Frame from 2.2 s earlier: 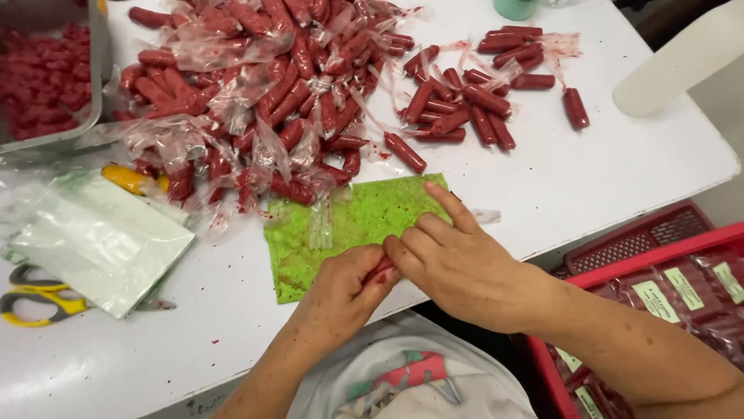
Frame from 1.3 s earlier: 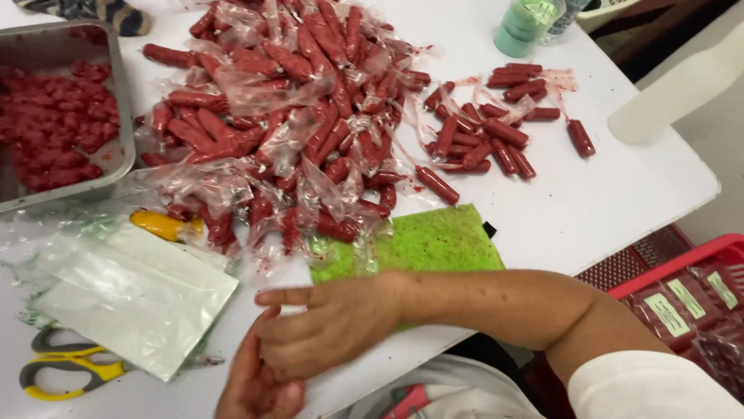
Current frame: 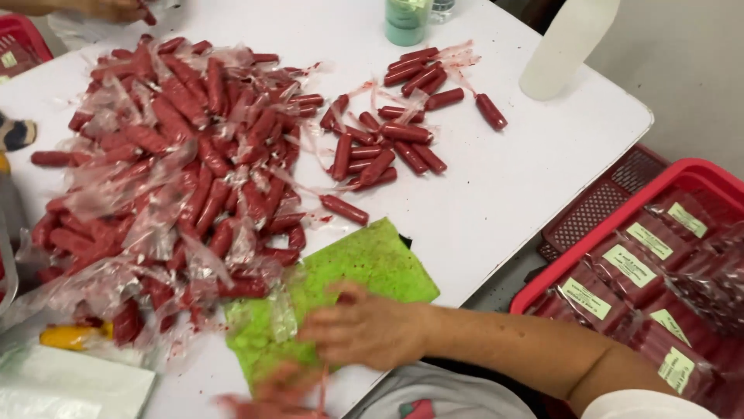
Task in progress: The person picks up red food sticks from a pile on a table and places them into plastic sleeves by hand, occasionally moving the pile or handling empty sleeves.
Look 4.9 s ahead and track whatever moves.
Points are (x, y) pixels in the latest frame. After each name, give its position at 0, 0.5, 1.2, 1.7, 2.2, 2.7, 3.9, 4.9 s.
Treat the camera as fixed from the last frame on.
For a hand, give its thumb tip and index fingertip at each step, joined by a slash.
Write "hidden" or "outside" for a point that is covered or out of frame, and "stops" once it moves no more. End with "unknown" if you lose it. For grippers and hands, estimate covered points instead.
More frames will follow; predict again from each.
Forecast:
red food stick in plastic sleeve: (345, 300) (358, 370) (359, 302) (373, 284) (382, 216) (391, 148) stops
red food stick in plastic sleeve: hidden hidden hidden hidden hidden (326, 308) outside (335, 299)
left hand: (294, 384)/(282, 361) (351, 371)/(346, 358) (385, 315)/(353, 299) (373, 261)/(376, 256) (172, 150)/(172, 149) (266, 270)/(260, 222) outside (349, 322)/(318, 313)
right hand: (330, 358)/(333, 361) (388, 351)/(378, 345) (370, 306)/(358, 313) (368, 275)/(371, 268) (345, 159)/(321, 122) (296, 277)/(303, 302) outside (327, 306)/(319, 298)

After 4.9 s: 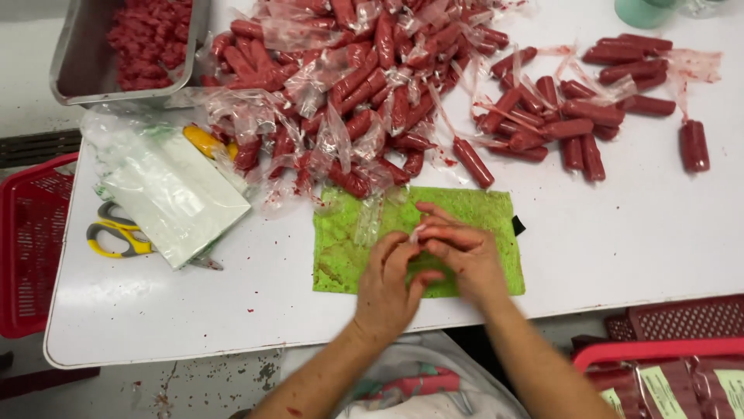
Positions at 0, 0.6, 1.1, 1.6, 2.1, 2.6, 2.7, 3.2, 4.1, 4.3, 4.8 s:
red food stick in plastic sleeve: (423, 242) (444, 251) (530, 179) stops
red food stick in plastic sleeve: hidden hidden (383, 178) (391, 250) (424, 289) (421, 254) (421, 309) (437, 265) (521, 170) (541, 147) (541, 147)
red food stick in plastic sleeve: hidden hidden hidden hidden hidden hidden hidden hidden hidden (385, 215) (434, 298)
left hand: (435, 268)/(412, 244) (370, 166)/(379, 170) (388, 186)/(379, 177) (412, 261)/(425, 266) (403, 355)/(409, 370) (438, 296)/(441, 300) (438, 293)/(423, 292) (448, 273)/(412, 243) (333, 126)/(328, 135) (388, 136)/(383, 140) (332, 358)/(367, 366)
right hand: (424, 243)/(419, 232) (437, 224)/(430, 227) (397, 188)/(377, 134) (409, 253)/(398, 266) (418, 341)/(408, 339) (440, 279)/(440, 276) (441, 296)/(437, 298) (426, 257)/(429, 243) (470, 135)/(462, 91) (375, 156)/(349, 133) (423, 347)/(401, 348)

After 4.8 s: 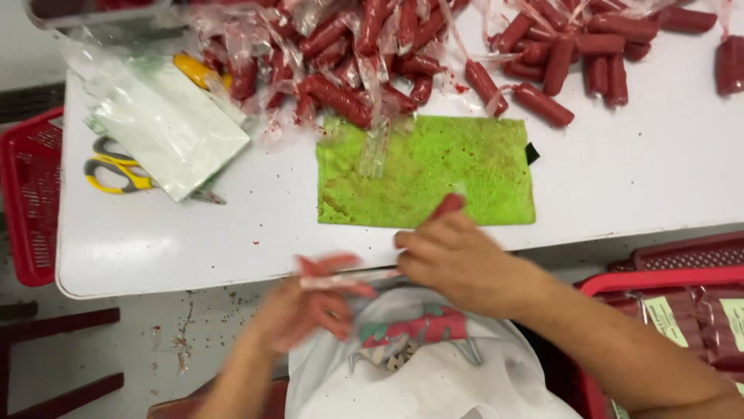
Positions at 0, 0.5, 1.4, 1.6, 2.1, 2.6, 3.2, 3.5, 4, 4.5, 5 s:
red food stick in plastic sleeve: (443, 213) (436, 306) (424, 194) (434, 185) (431, 187) (442, 201) outside stops
red food stick in plastic sleeve: hidden hidden hidden hidden hidden hidden (416, 114) (433, 185) (429, 264) (409, 196) (432, 194)
left hand: (338, 279)/(373, 290) (385, 337)/(393, 329) (446, 214)/(428, 177) (449, 202)/(424, 184) (439, 147)/(425, 102) (420, 136)/(423, 135) outside (406, 91)/(420, 113) (392, 318)/(399, 322) (436, 216)/(442, 236) (449, 207)/(426, 184)
right hand: (429, 268)/(407, 270) (446, 343)/(445, 347) (443, 194)/(429, 194) (430, 183)/(425, 166) (440, 162)/(454, 142) (437, 163)/(430, 174) (438, 42)/(420, 26) (456, 183)/(439, 203) (440, 302)/(428, 308) (429, 199)/(429, 195) (443, 201)/(430, 201)

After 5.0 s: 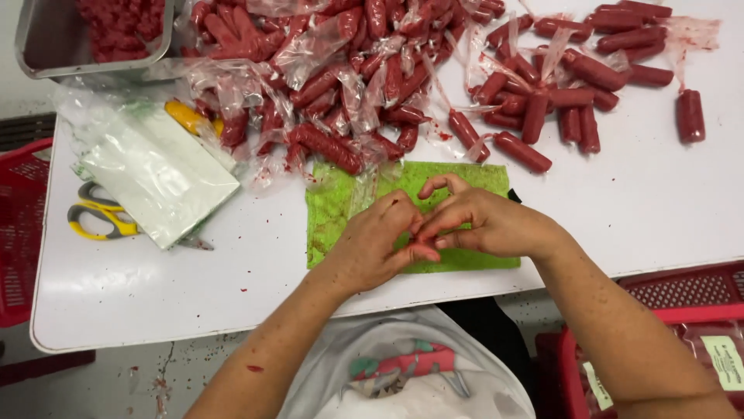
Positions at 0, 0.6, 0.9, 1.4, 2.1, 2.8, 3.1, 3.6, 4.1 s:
red food stick in plastic sleeve: (420, 233) (435, 226) (443, 222) (457, 248) (573, 59) stops
red food stick in plastic sleeve: hidden hidden hidden hidden hidden (420, 132) (432, 240) (407, 314) (451, 218)
left hand: (436, 255)/(413, 230) (422, 234)/(398, 191) (418, 231)/(396, 193) (461, 230)/(475, 228) (362, 47)/(368, 40) (405, 94)/(427, 95) (368, 300)/(407, 299) (409, 298)/(419, 307) (399, 266)/(394, 237)
right hand: (431, 247)/(418, 247) (436, 207)/(440, 208) (429, 214)/(453, 200) (456, 235)/(434, 219) (464, 91)/(443, 65) (429, 159)/(419, 175) (406, 292)/(407, 283) (453, 292)/(453, 297) (447, 221)/(443, 213)

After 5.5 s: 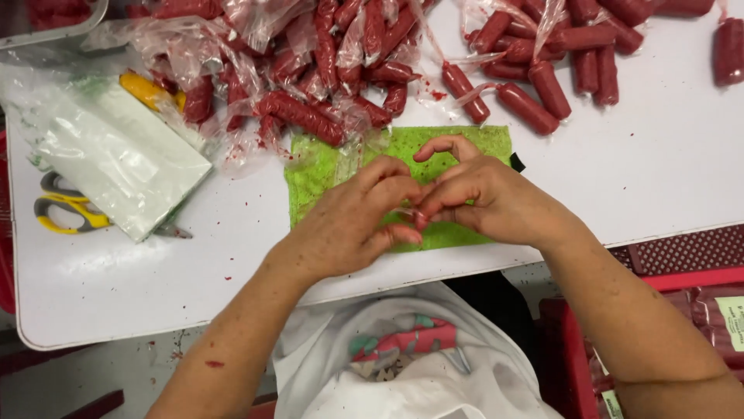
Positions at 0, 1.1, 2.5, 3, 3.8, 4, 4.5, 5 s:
red food stick in plastic sleeve: (422, 215) (550, 37) (542, 20) stops
red food stick in plastic sleeve: hidden hidden (407, 207) (409, 195) (420, 357) (367, 318) (404, 233) (398, 223)
left hand: (422, 235)/(412, 205) (240, 118)/(250, 102) (225, 196)/(254, 137) (349, 176)/(364, 197) (393, 309)/(382, 320) (388, 280)/(388, 275) (384, 235)/(379, 241) (406, 236)/(381, 225)
right hand: (425, 221)/(417, 224) (515, 61)/(519, 44) (435, 178)/(434, 182) (418, 224)/(400, 216) (432, 357)/(427, 362) (400, 292)/(406, 293) (403, 238)/(403, 241) (403, 230)/(384, 217)

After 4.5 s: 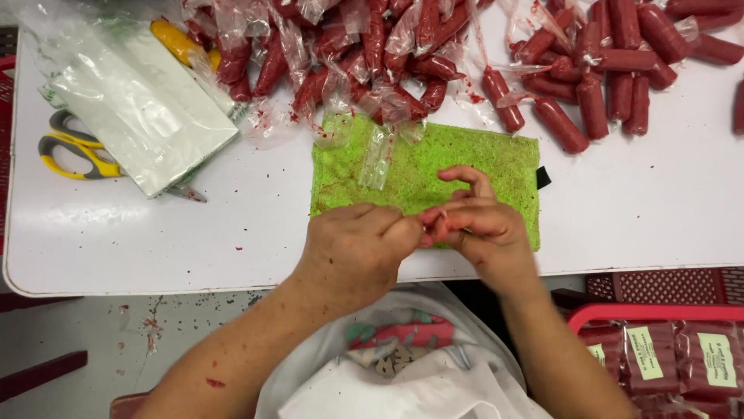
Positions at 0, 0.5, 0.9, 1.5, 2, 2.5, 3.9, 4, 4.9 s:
red food stick in plastic sleeve: (432, 229) (423, 219) (425, 202) (487, 120) (543, 43) (551, 53) stops
red food stick in plastic sleeve: hidden hidden hidden hidden hidden (477, 65) (439, 222) (438, 203) (511, 125)
left hand: (420, 228)/(411, 233) (435, 232)/(410, 218) (415, 206)/(406, 198) (429, 228)/(451, 238) outside (398, 7)/outside (436, 195)/(410, 198) (445, 220)/(426, 185) (419, 31)/(453, 23)
right hand: (435, 233)/(433, 236) (432, 225)/(416, 211) (411, 209)/(439, 185) (424, 231)/(408, 210) (539, 41)/(530, 34) (457, 41)/(455, 62) (435, 221)/(432, 224) (435, 213)/(429, 218) (486, 103)/(470, 109)

